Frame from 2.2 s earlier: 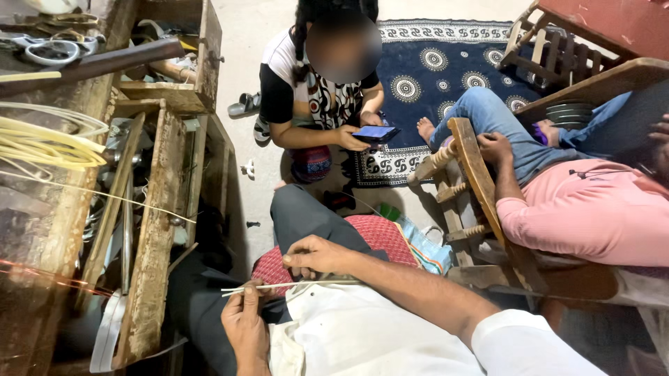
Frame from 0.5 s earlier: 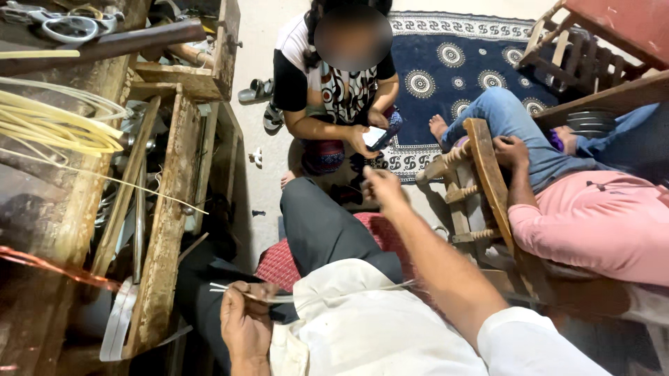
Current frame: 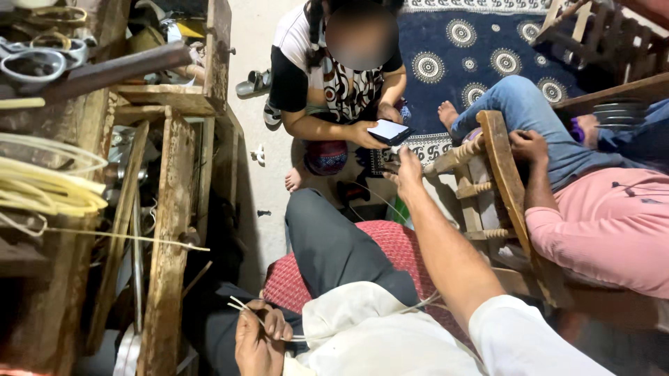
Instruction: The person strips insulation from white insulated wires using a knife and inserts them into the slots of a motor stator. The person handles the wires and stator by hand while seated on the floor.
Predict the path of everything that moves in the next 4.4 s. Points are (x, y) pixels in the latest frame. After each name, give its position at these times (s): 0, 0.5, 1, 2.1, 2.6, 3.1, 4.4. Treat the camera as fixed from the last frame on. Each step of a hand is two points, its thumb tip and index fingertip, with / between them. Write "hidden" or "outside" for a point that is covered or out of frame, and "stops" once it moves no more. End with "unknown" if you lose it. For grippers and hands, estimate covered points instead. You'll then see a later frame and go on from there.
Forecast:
bunch of thin white insulated wires: (284, 336) (284, 316) (282, 292) (234, 348) outside (289, 351) (297, 310)
left hand: (243, 313)/(262, 306) (257, 291)/(274, 287) (239, 294)/(251, 284) (198, 357)/(135, 339) outside (239, 350)/(238, 339) (272, 307)/(272, 297)
right hand: (404, 147)/(397, 148) (373, 175)/(363, 182) (321, 203)/(315, 207) (271, 341)/(262, 332) (330, 373)/(326, 362) (361, 211)/(364, 187) (294, 308)/(286, 302)

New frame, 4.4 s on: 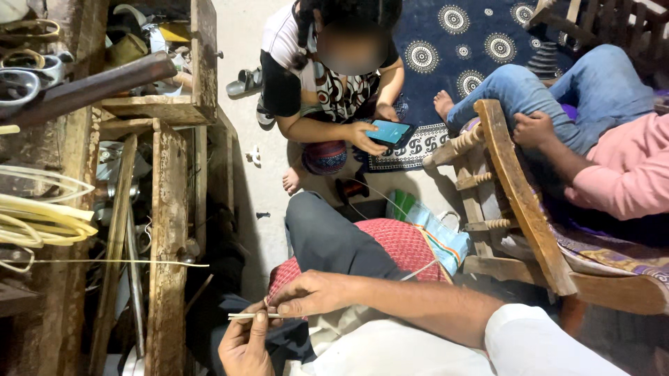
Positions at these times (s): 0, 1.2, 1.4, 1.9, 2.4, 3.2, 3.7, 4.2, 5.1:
bunch of thin white insulated wires: (287, 314) (293, 317) (293, 317) (292, 318) (270, 322) (217, 357) outside outside (34, 349)
left hand: (262, 312)/(263, 303) (267, 313)/(267, 307) (267, 313)/(268, 306) (265, 313)/(267, 306) (255, 319)/(256, 312) outside outside outside outside
right hand: (282, 313)/(275, 307) (281, 300)/(283, 313) (280, 299)/(281, 312) (280, 298)/(282, 312) (273, 328)/(269, 326) (259, 365)/(258, 362) outside outside (86, 349)/(113, 354)

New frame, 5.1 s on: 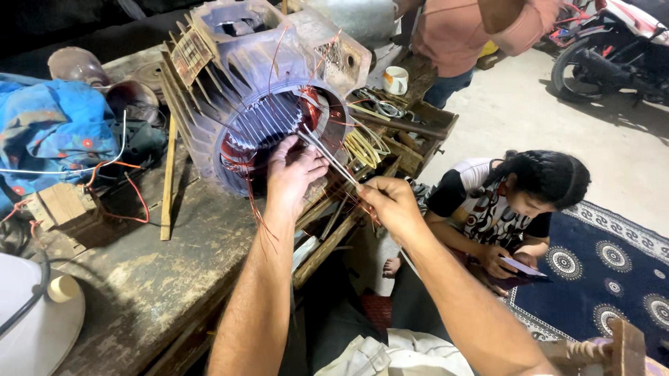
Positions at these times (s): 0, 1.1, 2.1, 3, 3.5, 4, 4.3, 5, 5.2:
left hand: (312, 148)/(304, 138) (315, 150)/(300, 124) (316, 150)/(301, 122) (318, 149)/(305, 117) (318, 149)/(300, 118) stops
right hand: (360, 186)/(360, 198) (354, 193)/(347, 184) (336, 179)/(334, 181) (339, 178)/(336, 181) (339, 180)/(336, 181) (340, 180)/(336, 182) (342, 179)/(337, 183) (343, 182)/(341, 185) (346, 186)/(344, 188)

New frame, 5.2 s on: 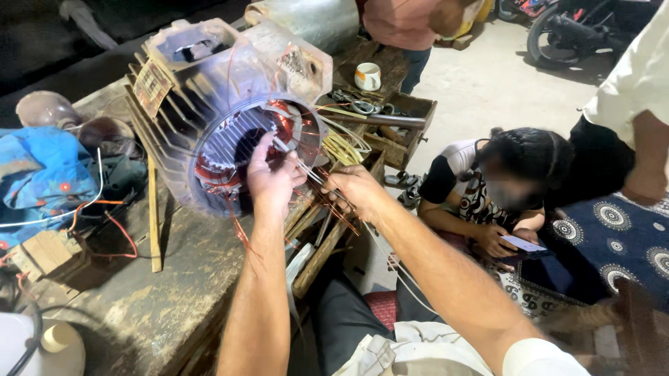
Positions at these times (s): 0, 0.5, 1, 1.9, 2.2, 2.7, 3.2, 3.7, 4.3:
bunch of thin white insulated wires: (320, 182) (368, 242) (383, 261) (405, 284) (405, 286) (409, 288) (403, 229) (398, 220) (397, 235)
large brass-handled scissors: hidden (357, 93) (357, 93) (357, 93) (355, 89) (361, 84) (443, 143) (419, 302) (405, 303)
left hand: (294, 153)/(272, 130) (393, 271)/(392, 248) (381, 259)/(380, 256) (368, 308)/(368, 313) (370, 311)/(372, 314) (372, 316)/(371, 320) (352, 264)/(358, 270) (371, 246)/(375, 247) (381, 258)/(376, 265)
right hand: (327, 186)/(326, 189) (391, 249)/(392, 248) (389, 263)/(385, 260) (380, 87)/(378, 87) (378, 95)/(375, 82) (378, 82)/(374, 69) (430, 173)/(435, 168) (440, 337)/(440, 329) (427, 348)/(429, 338)

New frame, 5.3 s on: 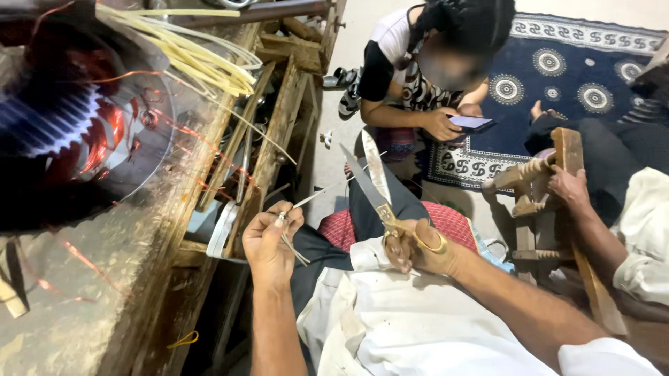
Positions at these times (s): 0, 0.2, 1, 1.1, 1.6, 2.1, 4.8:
bunch of thin white insulated wires: (298, 207) (292, 207) (311, 215) (311, 213) (327, 214) (345, 220) hidden
large brass-handled scissors: (387, 212) (405, 210) (479, 281) (473, 278) hidden hidden (489, 299)
left hand: (281, 219)/(279, 224) (264, 231)/(264, 233) (278, 241)/(277, 236) (278, 237)/(279, 236) (293, 249)/(295, 253) (314, 262)/(313, 265) unknown
right hand: (431, 223)/(400, 251) (432, 232)/(415, 244) (491, 292)/(495, 293) (490, 307)/(497, 304) outside outside outside

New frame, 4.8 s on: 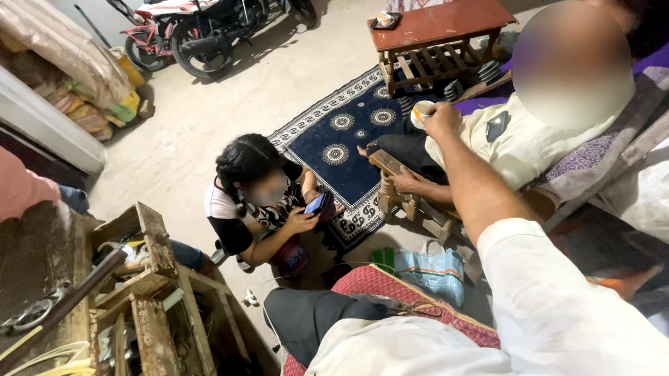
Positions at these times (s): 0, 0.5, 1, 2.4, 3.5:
right hand: (422, 120)/(426, 113) (420, 115)/(424, 108) (419, 114)/(423, 108) outside outside

